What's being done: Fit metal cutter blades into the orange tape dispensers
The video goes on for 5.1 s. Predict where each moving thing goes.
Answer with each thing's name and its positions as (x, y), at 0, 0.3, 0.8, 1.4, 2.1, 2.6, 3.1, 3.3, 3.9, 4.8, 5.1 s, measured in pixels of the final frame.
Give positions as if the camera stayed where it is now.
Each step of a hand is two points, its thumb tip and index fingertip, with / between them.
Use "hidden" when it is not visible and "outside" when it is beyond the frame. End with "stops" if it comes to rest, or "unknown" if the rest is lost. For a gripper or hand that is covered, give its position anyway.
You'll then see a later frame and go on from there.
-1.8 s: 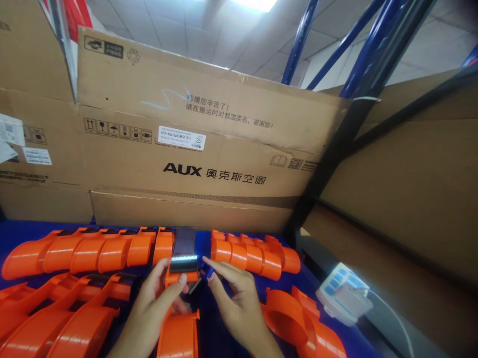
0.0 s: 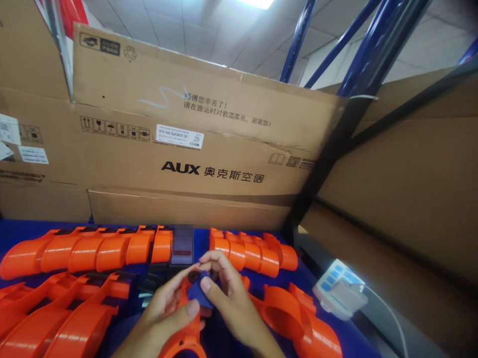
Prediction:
orange tape dispenser: (184, 332) (182, 331) (170, 314) (175, 319) (180, 319) (201, 304) (200, 302) (200, 301) (176, 273) (180, 270) (177, 275)
small blue plastic side cap: (199, 291) (195, 288) (171, 260) (171, 275) (171, 274) (176, 278) (177, 279) (175, 281) hidden hidden hidden
translucent blue plastic cover: hidden hidden hidden (218, 279) (197, 270) (208, 265) (207, 269) (204, 270) (198, 280) (194, 286) (199, 283)
left hand: (198, 297)/(203, 265) (198, 284)/(202, 264) (172, 259)/(185, 257) (176, 271)/(186, 257) (173, 270)/(187, 252) (178, 275)/(175, 252) (180, 276)/(173, 251) (176, 277)/(169, 249) (169, 275)/(168, 246) (178, 275)/(168, 256) (170, 277)/(170, 251)
right hand: (202, 277)/(202, 262) (202, 274)/(202, 268) (183, 304)/(189, 305) (208, 270)/(211, 284) (198, 282)/(197, 283) (213, 269)/(209, 251) (207, 277)/(206, 256) (206, 276)/(206, 254) (193, 300)/(198, 257) (193, 302)/(197, 262) (200, 302)/(205, 256)

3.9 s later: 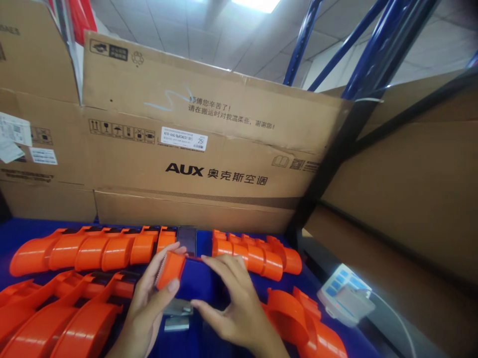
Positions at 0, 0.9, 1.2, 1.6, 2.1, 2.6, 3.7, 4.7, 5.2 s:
orange tape dispenser: (179, 273) (183, 271) (181, 275) (195, 314) (199, 272) (210, 234) (201, 242) (206, 244) (206, 244)
orange tape dispenser: (222, 246) (222, 246) (222, 246) (222, 246) (222, 246) (222, 246) (222, 246) (221, 243) (231, 225)
translucent blue plastic cover: (201, 281) (197, 287) (203, 284) (191, 272) (186, 253) hidden hidden hidden hidden
left hand: (173, 275)/(171, 247) (182, 275)/(171, 256) (174, 278)/(174, 252) (177, 270)/(178, 261) (169, 254)/(175, 261) (196, 274)/(199, 269) (192, 270)/(197, 279) (193, 275)/(198, 277) (192, 274)/(195, 270)
right hand: (196, 301)/(202, 258) (196, 303)/(200, 263) (203, 303)/(208, 257) (217, 275)/(199, 273) (204, 300)/(212, 266) (223, 236)/(229, 220) (204, 246)/(206, 233) (228, 259)/(218, 233) (231, 245)/(226, 216)

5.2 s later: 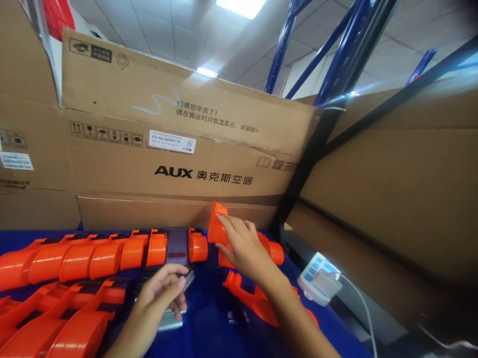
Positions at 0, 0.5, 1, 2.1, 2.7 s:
orange tape dispenser: (219, 225) (174, 277) (160, 280) (172, 290) (173, 294)
metal cutter blade: hidden hidden (189, 277) (211, 254) (206, 251)
left hand: (185, 273)/(188, 269) (171, 246)/(173, 239) (160, 253)/(174, 266) (167, 257)/(179, 275) (177, 260)/(178, 264)
right hand: (221, 242)/(216, 216) (179, 314)/(170, 259) (182, 282)/(194, 277) (205, 248)/(201, 256) (205, 245)/(203, 240)

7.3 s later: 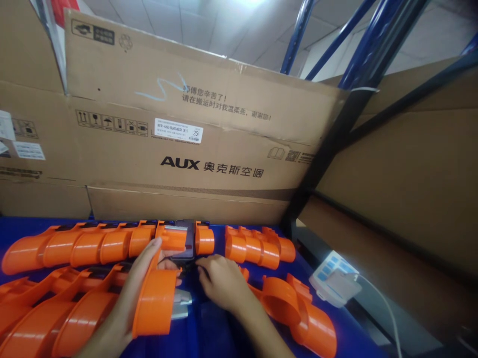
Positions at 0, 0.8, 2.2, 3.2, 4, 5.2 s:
orange tape dispenser: (158, 285) (167, 297) (178, 312) (170, 306) stops
metal cutter blade: (176, 228) (186, 237) (183, 247) (182, 243) (182, 243) (179, 240)
black plastic blade holder: hidden (200, 267) (198, 250) (181, 249) (181, 250) (177, 247)
left hand: (166, 236)/(177, 245) (177, 245)/(185, 253) (191, 260)/(185, 252) (184, 259)/(176, 250) (183, 258)/(177, 252) (180, 255)/(171, 243)
right hand: (202, 267)/(198, 267) (202, 269)/(203, 268) (206, 255)/(205, 246) (209, 283)/(212, 283) (211, 315)/(208, 288) (229, 237)/(229, 229)

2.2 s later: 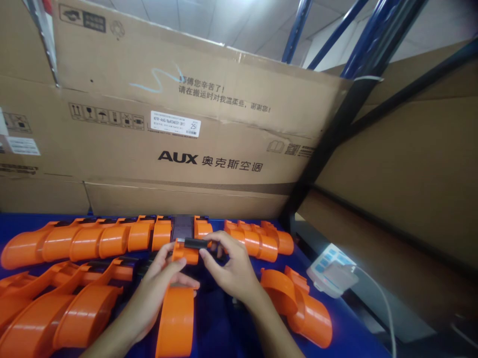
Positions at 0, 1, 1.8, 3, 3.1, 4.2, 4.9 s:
orange tape dispenser: (177, 303) (170, 298) (169, 298) (166, 297) (169, 298) (175, 299) (176, 299)
small blue plastic side cap: hidden hidden hidden (231, 230) (226, 234) (199, 250) (195, 252)
black plastic blade holder: (196, 244) (180, 243) (180, 244) (176, 241) (178, 244) stops
left hand: (189, 254)/(184, 246) (183, 252)/(175, 244) (181, 251)/(176, 246) (179, 248)/(170, 237) (182, 250)/(175, 241) stops
right hand: (205, 248)/(204, 240) (207, 276)/(211, 275) (210, 306)/(207, 281) (227, 230)/(228, 223) (222, 233)/(223, 228) (199, 248)/(205, 254) (196, 256)/(196, 263)

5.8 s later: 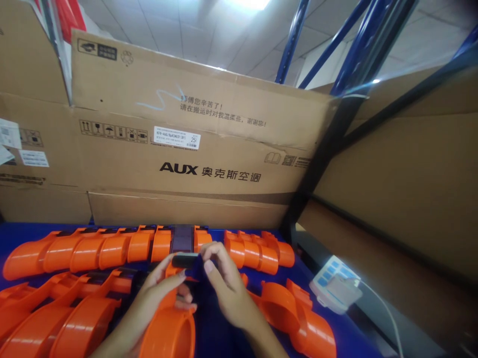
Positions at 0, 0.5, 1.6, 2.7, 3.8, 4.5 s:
orange tape dispenser: (171, 318) (179, 320) (176, 311) (188, 306) (197, 281) (195, 283)
small blue plastic side cap: (196, 268) (193, 272) (170, 254) (172, 255) (170, 262) (167, 263)
translucent blue plastic cover: hidden hidden (217, 285) (191, 249) (195, 253) (191, 256)
left hand: (189, 268)/(187, 257) (194, 278)/(194, 252) (172, 255)/(186, 248) (175, 255)/(189, 247) (174, 259)/(171, 250) (174, 258)/(170, 248)
right hand: (205, 261)/(202, 258) (198, 260)/(197, 250) (225, 291)/(214, 287) (197, 254)/(191, 246) (205, 257)/(203, 248) (199, 262)/(198, 251)

